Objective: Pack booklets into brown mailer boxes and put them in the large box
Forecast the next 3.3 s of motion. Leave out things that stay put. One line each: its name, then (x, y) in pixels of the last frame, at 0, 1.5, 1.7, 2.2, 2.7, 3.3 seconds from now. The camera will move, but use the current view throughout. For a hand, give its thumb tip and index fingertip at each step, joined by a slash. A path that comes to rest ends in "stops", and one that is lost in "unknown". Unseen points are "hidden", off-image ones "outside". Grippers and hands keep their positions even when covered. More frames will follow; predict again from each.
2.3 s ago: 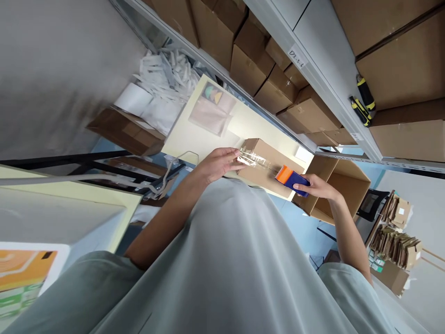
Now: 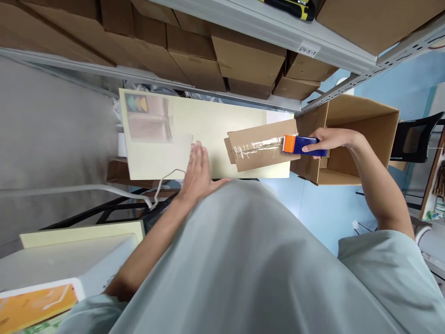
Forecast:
blue and orange tape dispenser: (303, 146) (291, 156) (287, 153) (291, 156) (292, 149) outside
brown mailer box: (263, 146) (235, 157) stops
left hand: (234, 181)/(210, 146) (229, 178)/(223, 147) (232, 176)/(222, 148) (231, 175)/(221, 148) (223, 179)/(224, 147) (233, 96)/(218, 29)
right hand: (303, 154)/(311, 154) (287, 163)/(300, 164) (281, 161)/(293, 161) (286, 164)/(297, 164) (283, 157)/(286, 153) (220, 31)/(221, 16)

